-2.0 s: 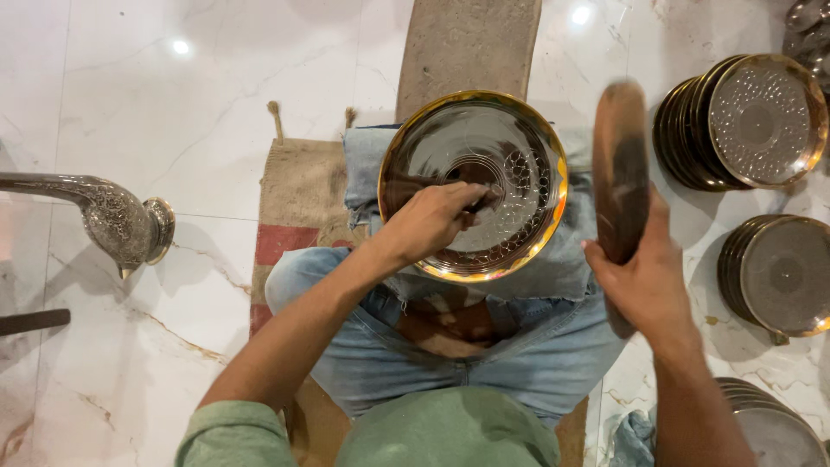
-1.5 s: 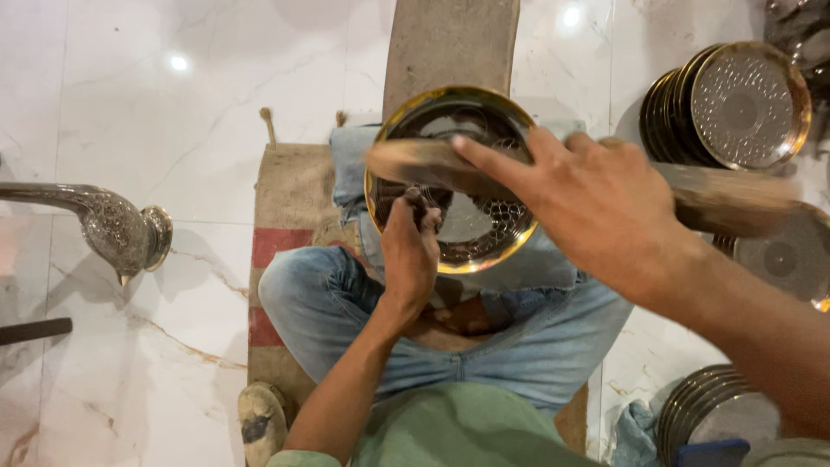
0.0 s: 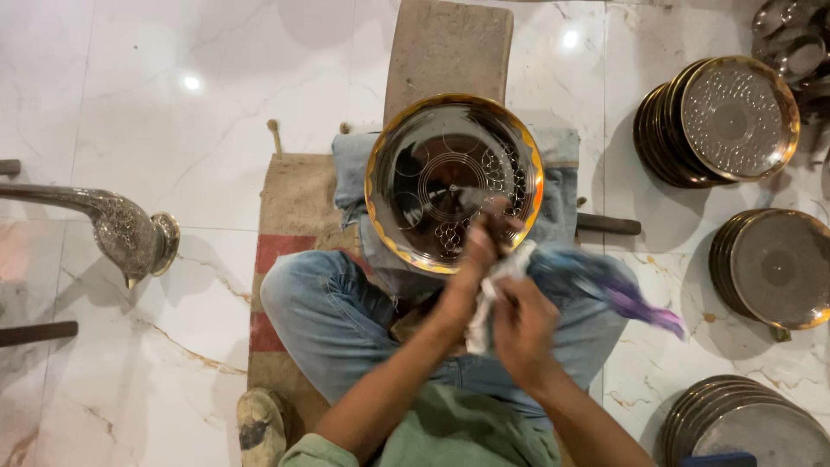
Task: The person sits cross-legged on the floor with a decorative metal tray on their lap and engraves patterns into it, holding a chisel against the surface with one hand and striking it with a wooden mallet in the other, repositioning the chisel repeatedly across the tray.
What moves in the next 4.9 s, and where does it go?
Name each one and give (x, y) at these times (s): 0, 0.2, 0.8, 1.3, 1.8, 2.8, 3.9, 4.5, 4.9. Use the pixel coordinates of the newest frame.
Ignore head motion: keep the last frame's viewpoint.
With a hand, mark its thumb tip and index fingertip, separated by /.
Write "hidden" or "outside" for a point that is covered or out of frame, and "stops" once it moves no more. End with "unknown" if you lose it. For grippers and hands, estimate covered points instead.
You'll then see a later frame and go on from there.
wooden mallet: (430, 315) (430, 315) (430, 315) (430, 315) (430, 315) (430, 315) (430, 315) (591, 300) (560, 175)
small metal chisel: (493, 221) (481, 227) (440, 219) (450, 205) (459, 194) (460, 240) (387, 218) (413, 217) (408, 217)
blue and purple rag: (571, 283) (545, 243) (501, 275) (421, 257) (539, 225) (543, 262) hidden hidden hidden
left hand: (460, 220)/(507, 199) (431, 243)/(485, 187) (407, 266)/(423, 184) (515, 264)/(527, 218) (463, 222)/(456, 177) (483, 264)/(482, 206) (411, 225)/(401, 214) (436, 226)/(417, 213) (429, 222)/(415, 211)
right hand: (499, 290)/(500, 284) (472, 273)/(476, 260) (464, 296)/(473, 311) (464, 280)/(472, 230) (613, 215)/(593, 213) (527, 276)/(538, 249) (471, 310)/(495, 283) (525, 298)/(568, 288) (547, 208)/(485, 142)

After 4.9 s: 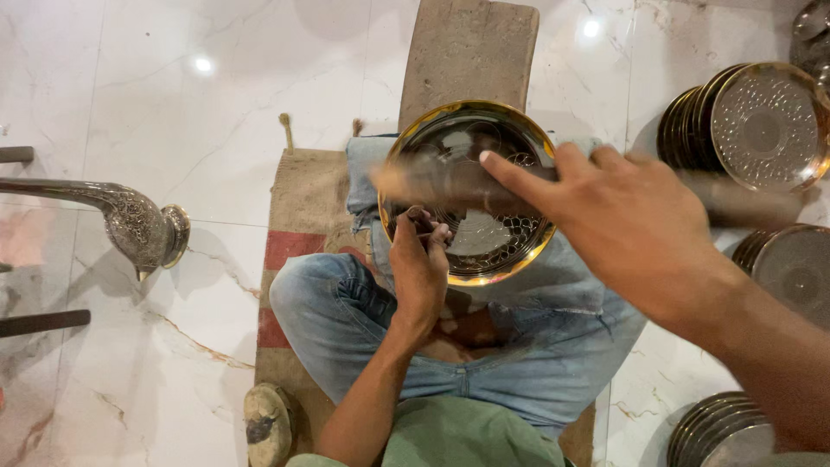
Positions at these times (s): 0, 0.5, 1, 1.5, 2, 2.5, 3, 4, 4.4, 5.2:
wooden mallet: (584, 192) (564, 193) (613, 215) (629, 296) (578, 201) (589, 208) (578, 225) (622, 210) (596, 234) (597, 271)
small metal chisel: (420, 221) (435, 211) (489, 222) (472, 203) (466, 208) (428, 221) (416, 260) (452, 221) (492, 227) (439, 210)
left hand: (441, 226)/(427, 214) (451, 227)/(442, 214) (480, 244)/(501, 210) (472, 230)/(476, 190) (454, 233)/(473, 195) (444, 228)/(432, 214) (428, 247)/(399, 229) (460, 233)/(454, 223) (482, 251)/(489, 229) (454, 230)/(444, 197)
right hand: (565, 222)/(505, 151) (579, 218)/(527, 149) (593, 275)/(611, 211) (568, 324)/(638, 284) (581, 243)/(590, 169) (553, 210)/(489, 163) (497, 231)/(410, 207) (591, 216)/(529, 156) (594, 277)/(613, 203) (559, 305)/(616, 249)

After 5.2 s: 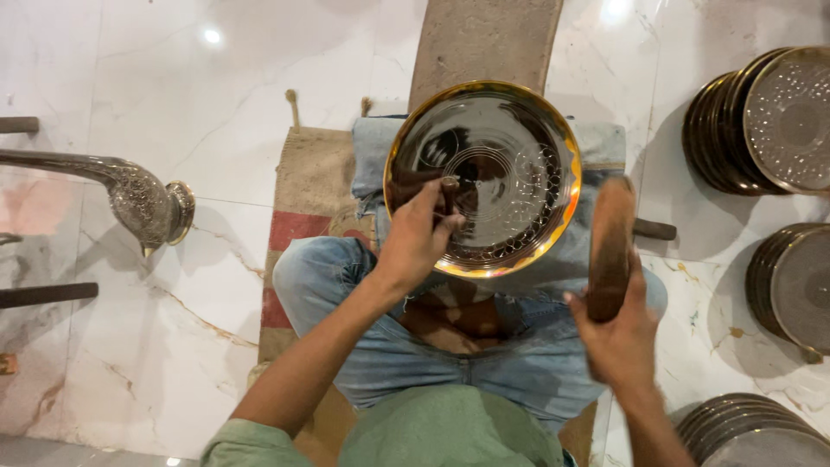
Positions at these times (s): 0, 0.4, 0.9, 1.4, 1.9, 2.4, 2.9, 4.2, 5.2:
wooden mallet: (610, 266) (616, 205) (590, 200) (547, 207) (569, 228) (603, 319) (563, 314) (500, 99) (572, 287)
small metal chisel: (447, 197) (446, 204) (431, 202) (427, 217) (419, 196) (518, 236) (521, 242) (432, 206) (512, 244)
left hand: (462, 218)/(453, 183) (454, 216)/(452, 186) (446, 216)/(435, 205) (445, 217)/(429, 209) (439, 198)/(425, 182) (494, 250)/(539, 234) (490, 248)/(536, 242) (454, 215)/(435, 212) (487, 258)/(509, 241)
right hand: (567, 299)/(631, 245) (596, 215)/(537, 153) (552, 188)/(474, 143) (517, 219)/(428, 167) (535, 268)/(602, 205) (580, 330)/(621, 296) (545, 339)/(573, 302) (503, 162)/(502, 60) (565, 305)/(605, 269)

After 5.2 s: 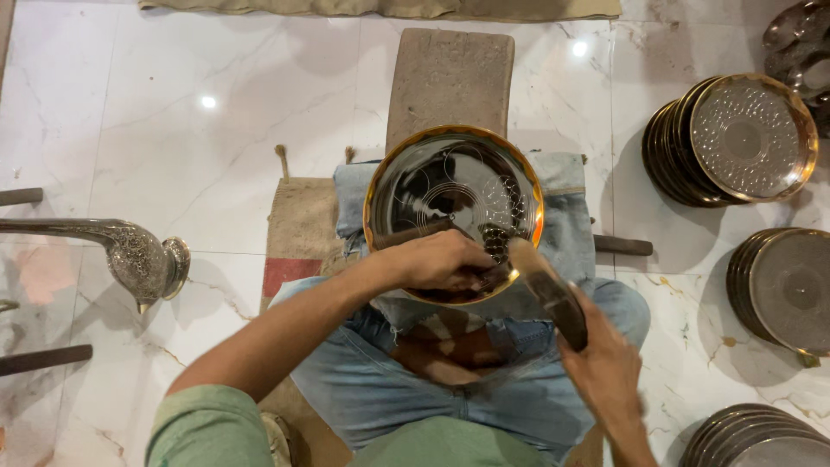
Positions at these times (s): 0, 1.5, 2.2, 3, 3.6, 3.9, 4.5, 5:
wooden mallet: (560, 309) (590, 258) (518, 199) (578, 271) (592, 316) (581, 310) (564, 220) (507, 212)
small metal chisel: (495, 271) (444, 236) (419, 247) (482, 250) (501, 257) (500, 259) (453, 234) (415, 250)
left hand: (473, 287)/(493, 268) (455, 248)/(445, 223) (442, 251)/(426, 243) (478, 275)/(489, 255) (478, 274)/(514, 253) (476, 273)/(510, 257) (457, 251)/(454, 227) (438, 253)/(420, 252)
right hand: (556, 328)/(589, 289) (575, 268)/(564, 210) (510, 222)/(458, 160) (575, 304)/(592, 246) (566, 347)/(620, 307) (574, 323)/(620, 283) (569, 243)/(530, 179) (506, 244)/(508, 164)

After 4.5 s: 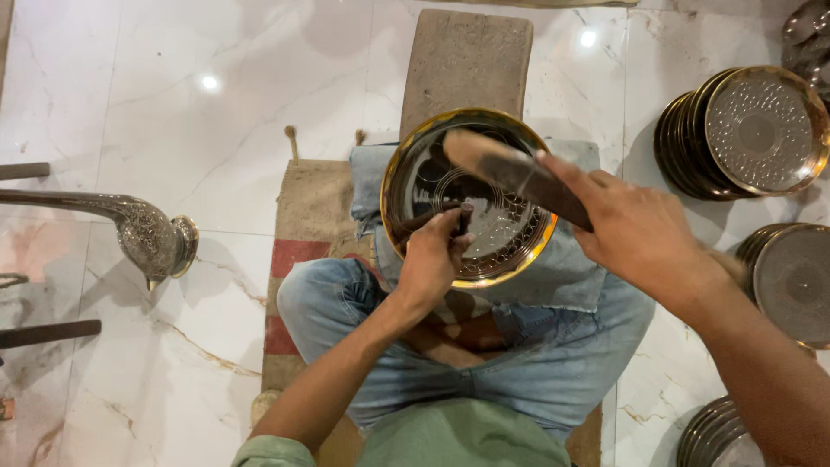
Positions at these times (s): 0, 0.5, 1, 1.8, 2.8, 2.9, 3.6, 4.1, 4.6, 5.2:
wooden mallet: (577, 208) (522, 198) (597, 201) (596, 279) (603, 226) (622, 247) (510, 161) (555, 190) (606, 225) (699, 284)
small metal chisel: (463, 219) (425, 234) (438, 229) (510, 248) (489, 221) (474, 219) (428, 234) (450, 216) (492, 221) (508, 226)
left hand: (467, 236)/(465, 213) (448, 238)/(430, 237) (454, 233)/(444, 227) (492, 268)/(503, 253) (485, 240)/(500, 215) (481, 232)/(490, 206) (450, 233)/(435, 228) (463, 231)/(452, 216) (488, 240)/(495, 215) (495, 244)/(520, 219)
right hand: (581, 231)/(545, 166) (519, 230)/(526, 149) (546, 201)/(494, 152) (568, 317)/(596, 269) (589, 263)/(606, 195) (597, 249)/(588, 178) (508, 189)/(488, 106) (582, 203)/(515, 155) (594, 262)/(608, 192) (604, 270)/(647, 257)

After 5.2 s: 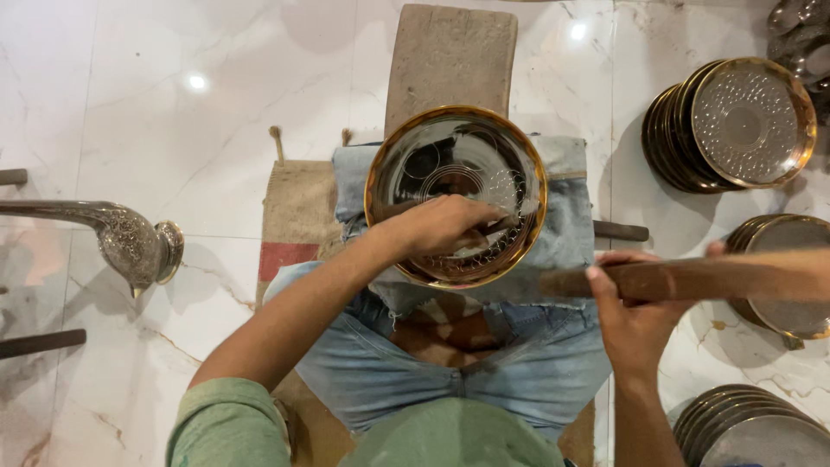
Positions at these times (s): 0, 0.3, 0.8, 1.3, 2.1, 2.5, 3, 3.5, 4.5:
wooden mallet: (687, 279) (684, 298) (595, 222) (599, 215) (565, 198) (616, 220) (601, 235) (605, 168) (572, 248)
small metal chisel: (497, 224) (505, 236) (467, 209) (424, 243) (431, 216) (457, 211) (455, 194) (466, 197) (402, 212)
left hand: (485, 243)/(508, 217) (486, 251)/(513, 231) (466, 228)/(473, 196) (443, 233)/(428, 228) (448, 223)/(439, 213) (466, 222)/(463, 204) (469, 215)/(462, 193) (467, 216)/(474, 188) (424, 204)/(408, 199)
right hand: (594, 267)/(636, 252) (591, 297)/(662, 277) (582, 237)/(576, 164) (539, 225)/(452, 176) (573, 202)/(487, 165) (593, 232)/(547, 159) (600, 257)/(609, 188) (582, 226)/(614, 164) (522, 283)/(567, 249)

